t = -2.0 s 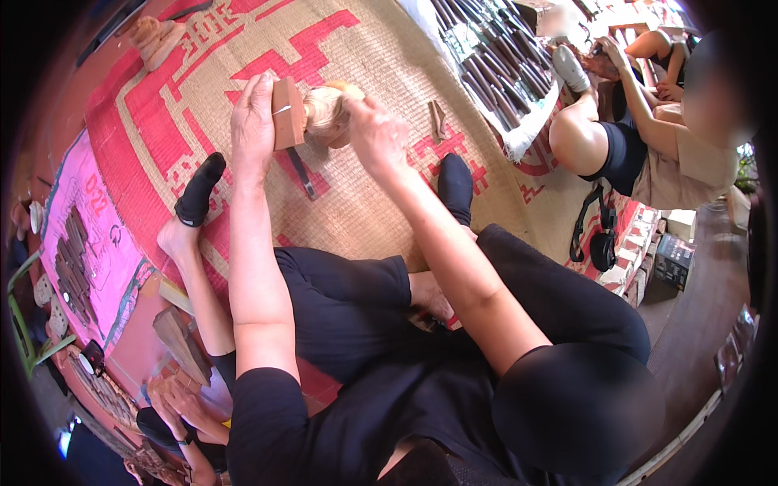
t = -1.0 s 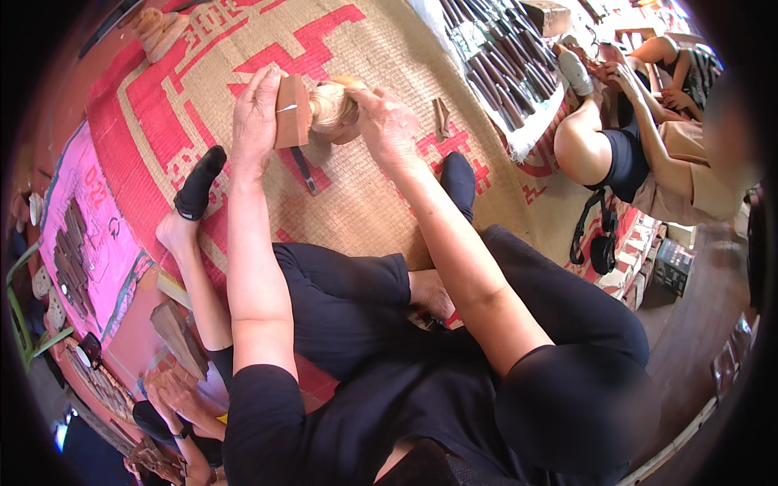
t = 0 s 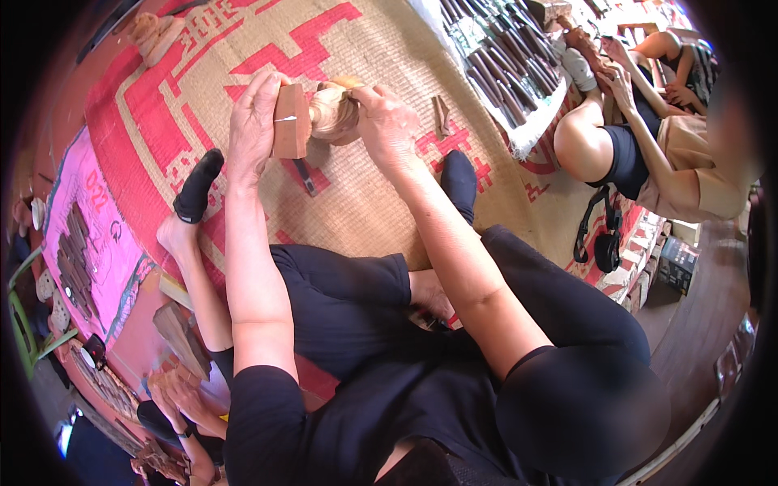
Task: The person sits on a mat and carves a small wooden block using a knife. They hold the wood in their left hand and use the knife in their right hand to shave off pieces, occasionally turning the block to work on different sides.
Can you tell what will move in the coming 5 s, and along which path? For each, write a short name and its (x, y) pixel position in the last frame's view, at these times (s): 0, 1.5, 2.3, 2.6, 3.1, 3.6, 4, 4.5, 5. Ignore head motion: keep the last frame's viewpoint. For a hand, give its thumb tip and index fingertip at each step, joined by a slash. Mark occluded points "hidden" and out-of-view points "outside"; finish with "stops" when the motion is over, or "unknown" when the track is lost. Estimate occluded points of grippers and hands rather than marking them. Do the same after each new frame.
small brown piece of sandpaper: (350, 96) (356, 100) (352, 102) (356, 99) (355, 104) (351, 102) (357, 98) (363, 96) (331, 115)
left hand: (273, 74)/(288, 87) (288, 79)/(301, 95) (289, 78)/(300, 95) (292, 78)/(304, 96) (292, 77)/(306, 90) (283, 76)/(299, 89) (292, 76)/(305, 92) (293, 74)/(308, 87) (266, 73)/(280, 70)
right hand: (362, 104)/(353, 96) (369, 107)/(356, 97) (366, 113)/(355, 102) (371, 110)/(358, 99) (367, 116)/(356, 104) (363, 117)/(351, 103) (371, 109)/(360, 98) (374, 108)/(365, 95) (346, 130)/(337, 113)

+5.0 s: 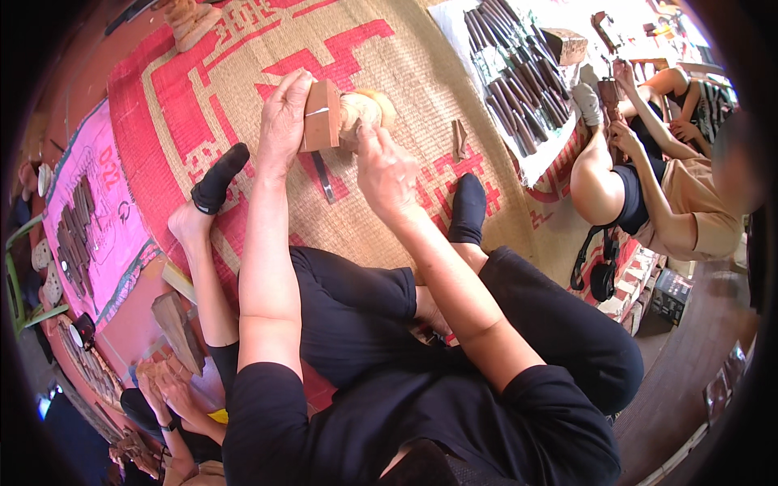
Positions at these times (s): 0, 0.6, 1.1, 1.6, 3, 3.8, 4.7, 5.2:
carved wooden figurine with block end: (348, 117) (353, 116) (346, 112) (342, 109) (331, 107) (362, 131) stops
small brown piece of sandpaper: (360, 126) (384, 120) (359, 131) (409, 109) (391, 139) (393, 161) (379, 184) (391, 184)
left hand: (305, 76)/(316, 76) (308, 72)/(316, 75) (295, 72)/(312, 82) (284, 71)/(305, 75) (322, 69)/(338, 74) (365, 93)/(376, 106) (379, 103)/(386, 114) (374, 98)/(380, 108)
right hand: (372, 142)/(365, 125) (385, 137)/(391, 109) (357, 157)/(365, 123) (407, 115)/(405, 107) (390, 145)/(383, 136) (407, 179)/(392, 165) (393, 181)/(380, 179) (403, 185)/(394, 182)

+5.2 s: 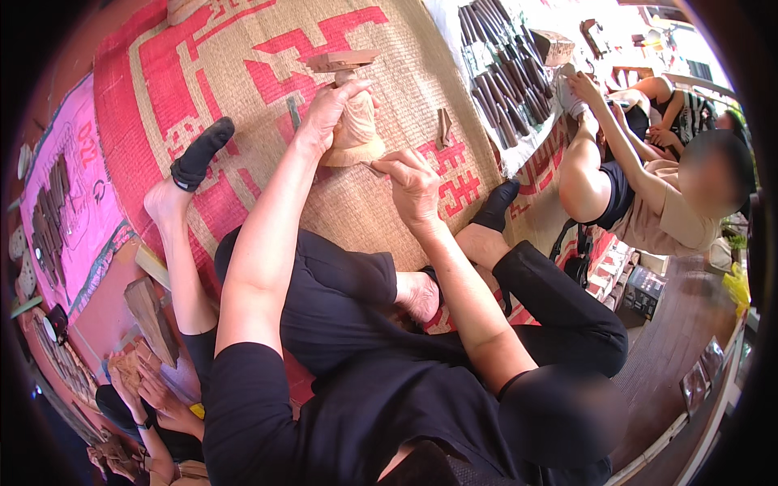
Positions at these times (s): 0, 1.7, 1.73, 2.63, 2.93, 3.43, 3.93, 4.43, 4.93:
carved wooden figurine with block end: (353, 115) (347, 114) (348, 114) (366, 122) (359, 122) (368, 115) (375, 107) (378, 104) (357, 96)
small brown piece of sandpaper: (376, 168) (394, 151) (394, 147) (392, 150) (387, 148) (408, 145) (449, 120) (177, 169) (148, 235)
left hand: (364, 81)/(369, 92) (362, 83)/(373, 96) (363, 84)/(373, 97) (388, 101)/(379, 89) (380, 98)/(373, 85) (378, 88)/(373, 78) (390, 88)/(387, 80) (394, 79)/(387, 72) (361, 67)/(359, 60)
right hand: (387, 169)/(378, 165) (406, 155)/(398, 151) (400, 154)/(394, 149) (392, 143)/(392, 140) (386, 136)/(386, 139) (405, 121)/(404, 124) (436, 124)/(436, 117) (204, 166)/(187, 138) (409, 157)/(406, 166)

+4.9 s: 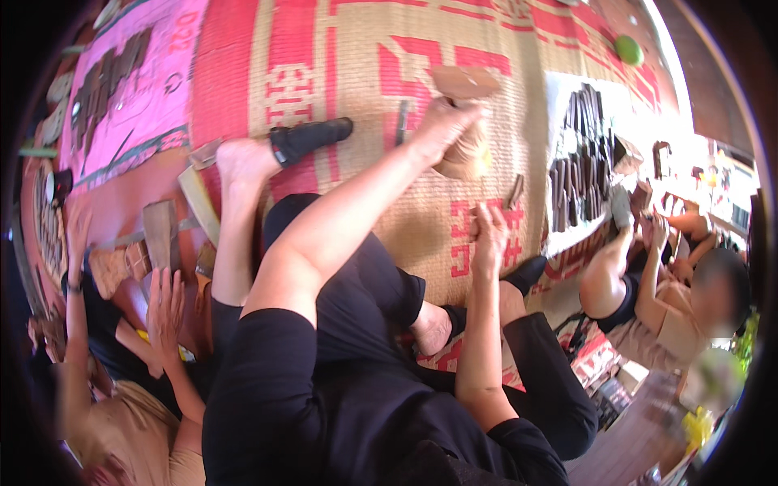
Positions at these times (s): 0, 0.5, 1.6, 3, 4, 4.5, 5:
carved wooden figurine with block end: (464, 131) (418, 86) (415, 80) (433, 102) (441, 149) stops
flat dark metal knife blade: (401, 125) (401, 125) (393, 154) (490, 196) (500, 190) (482, 186) (490, 188)
left hand: (482, 108)/(479, 101) (406, 47)/(410, 51) (398, 39)/(404, 50) (432, 65)/(433, 66) (477, 132)/(467, 122) (472, 129)/(460, 118) (470, 133)/(460, 119)
right hand: (478, 204)/(472, 210) (443, 207)/(440, 222) (387, 176)/(402, 174) (479, 211)/(478, 214) (478, 198)/(480, 202) (466, 205)/(470, 198) (471, 203)/(479, 186)

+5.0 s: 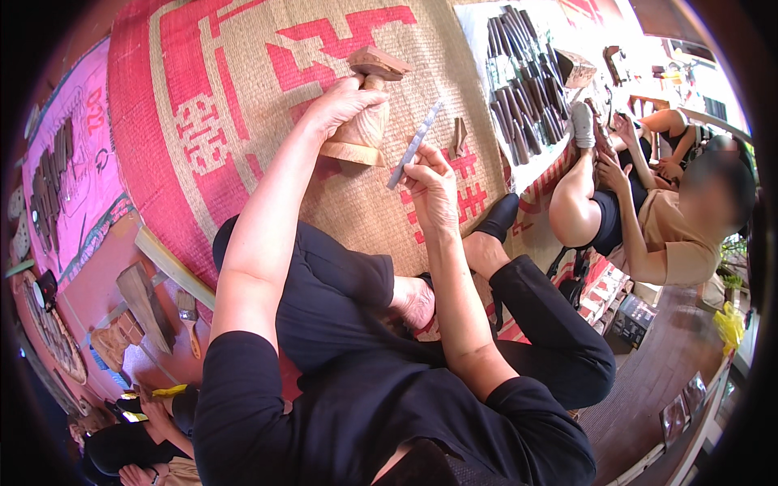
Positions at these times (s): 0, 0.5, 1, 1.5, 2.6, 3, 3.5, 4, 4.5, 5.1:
carved wooden figurine with block end: (363, 115) (372, 129) (378, 135) (380, 139) (389, 149) (383, 149) (375, 149) (365, 143) (374, 144) (366, 140)
flat dark metal knife blade: (416, 143) (434, 156) (449, 143) (453, 148) (416, 173) (426, 137) (410, 133) (400, 129) (405, 131) (412, 129)
left hand: (387, 94)/(378, 83) (408, 117)/(396, 96) (410, 131)/(407, 101) (407, 135)/(407, 106) (405, 124)/(407, 109) (356, 118)/(347, 97) (358, 175)/(327, 112) (352, 171)/(331, 120) (357, 180)/(339, 118) (348, 177)/(326, 118)
right hand: (409, 165)/(413, 144) (421, 165)/(426, 157) (431, 142)/(439, 137) (427, 135)/(429, 132) (388, 181)/(391, 180) (398, 138)/(397, 139) (384, 137)/(387, 136) (373, 133)/(379, 132) (376, 134)/(378, 135) (384, 132)/(384, 134)

